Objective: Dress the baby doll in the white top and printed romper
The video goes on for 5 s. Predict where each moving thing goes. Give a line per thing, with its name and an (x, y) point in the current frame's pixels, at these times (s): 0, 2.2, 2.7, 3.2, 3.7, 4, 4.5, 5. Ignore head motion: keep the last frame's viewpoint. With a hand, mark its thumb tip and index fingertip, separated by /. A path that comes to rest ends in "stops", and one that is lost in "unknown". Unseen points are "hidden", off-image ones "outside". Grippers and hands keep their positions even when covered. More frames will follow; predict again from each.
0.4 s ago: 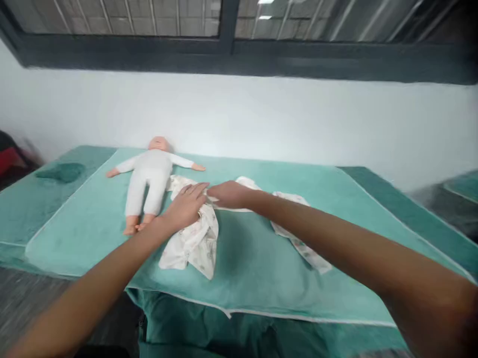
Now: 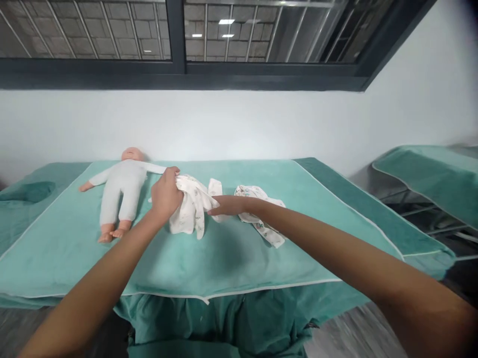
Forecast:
white baby top: hidden (253, 201) (253, 201) (253, 201) (253, 201) (253, 201) (253, 201) (237, 203)
right hand: (210, 214)/(207, 207) (199, 200)/(199, 204) (205, 193)/(205, 196) (206, 193)/(206, 195) (214, 196)/(215, 195) (257, 210)/(261, 201) (276, 213)/(270, 202) (258, 184)/(256, 180)

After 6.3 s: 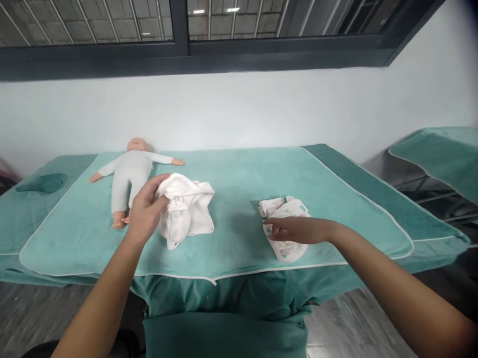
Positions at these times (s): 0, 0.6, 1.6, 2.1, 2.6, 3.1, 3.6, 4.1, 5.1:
white baby top: (187, 207) (224, 234) (207, 207) (211, 206) (210, 193) (209, 194) (210, 193) (210, 194) (205, 195)
printed romper pants: (284, 216) (291, 223) stops
left hand: (170, 195)/(168, 176) (217, 216)/(217, 191) (152, 185)/(153, 180) (192, 194)/(195, 189) (192, 183)/(195, 177) (198, 189)/(202, 183) (206, 213)/(205, 218) (203, 212)/(203, 219) (168, 198)/(167, 192)

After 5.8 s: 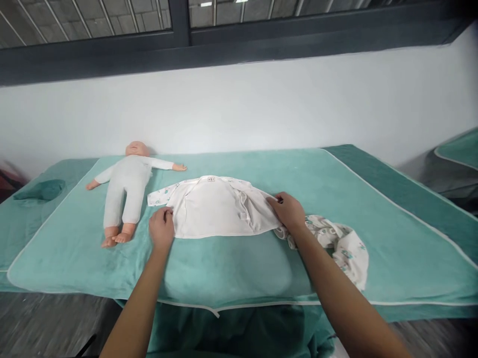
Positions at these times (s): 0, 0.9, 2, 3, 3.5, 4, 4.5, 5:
baby doll: (130, 177) (130, 177) (138, 185) (218, 212) (222, 208) (224, 211) (222, 208) (221, 204)
white baby top: (216, 208) (215, 208) (189, 205) (189, 205) (196, 211) (198, 209) (198, 208) (193, 207)
left hand: (168, 213)/(172, 209) (167, 213)/(172, 210) (123, 183)/(128, 181) (199, 214)/(199, 209) (188, 194)/(187, 191) (171, 188)/(169, 188) (189, 191)/(191, 192) (190, 192)/(192, 192)
right hand: (271, 197)/(275, 201) (260, 189)/(256, 187) (131, 158)/(140, 155) (186, 188)/(186, 178) (184, 182)/(187, 180) (190, 188)/(190, 184) (196, 176)/(194, 174) (242, 185)/(244, 181)

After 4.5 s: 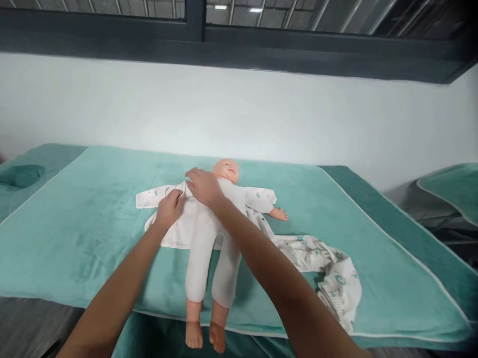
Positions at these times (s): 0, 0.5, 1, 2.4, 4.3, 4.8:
baby doll: (217, 219) (216, 214) (206, 211) (210, 216) (188, 209) (198, 217)
white baby top: (190, 216) (185, 214) (194, 211) (211, 213) (235, 220) (223, 206)
left hand: (183, 196)/(185, 197) (184, 197)/(186, 197) (182, 185)/(184, 188) (200, 237)/(199, 238) (220, 188)/(223, 184) (212, 175)/(217, 177)
right hand: (192, 181)/(190, 179) (239, 196)/(242, 192) (223, 197)/(229, 184) (223, 202)/(224, 189) (268, 186)/(264, 191) (235, 217)/(228, 193)

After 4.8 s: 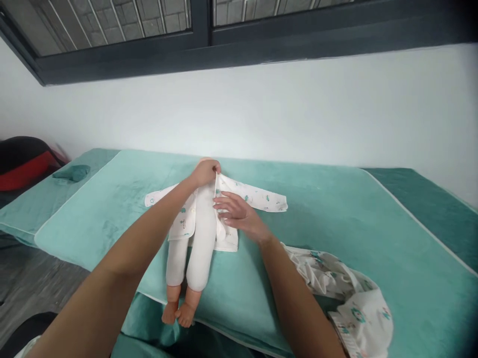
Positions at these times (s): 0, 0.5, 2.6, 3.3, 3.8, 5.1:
white baby top: (220, 207) (205, 208) (198, 209) stops
left hand: (215, 175)/(221, 177) (190, 187)/(193, 184) (167, 206)/(169, 195) (156, 199)/(153, 188) (167, 195)/(169, 190) (177, 199)/(180, 197)
right hand: (226, 219)/(223, 194) (216, 214)/(222, 218) unknown

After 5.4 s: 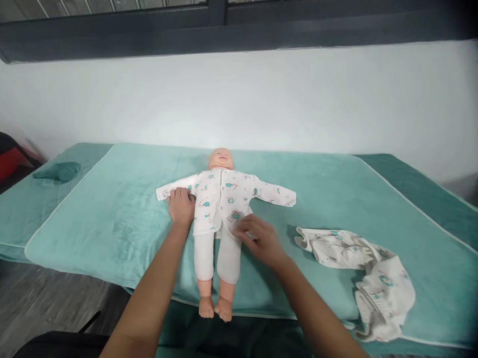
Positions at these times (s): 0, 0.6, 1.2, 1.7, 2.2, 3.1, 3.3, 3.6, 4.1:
baby doll: (220, 207) (219, 208) (224, 199) (221, 193) stops
white baby top: (221, 201) (222, 202) (226, 190) (225, 184) (224, 191) stops
printed romper pants: (371, 268) (371, 268) (371, 268) (371, 268) (371, 268) (363, 277) (344, 280) (281, 279) (255, 280)
left hand: (188, 194)/(189, 194) (193, 191)/(193, 205) (203, 189)/(206, 189) (199, 181)/(205, 185) (185, 192)/(183, 187) (201, 244)/(204, 234) (229, 288)/(231, 265) (231, 271)/(239, 262) (235, 257)/(239, 245)
right hand: (237, 226)/(237, 230) (244, 201)/(245, 206) (247, 200)/(242, 187) (244, 202)/(243, 189) (259, 214)/(253, 213) (377, 319)/(368, 307) (357, 306)/(345, 291) (302, 274)/(295, 261) (250, 282)/(231, 245)

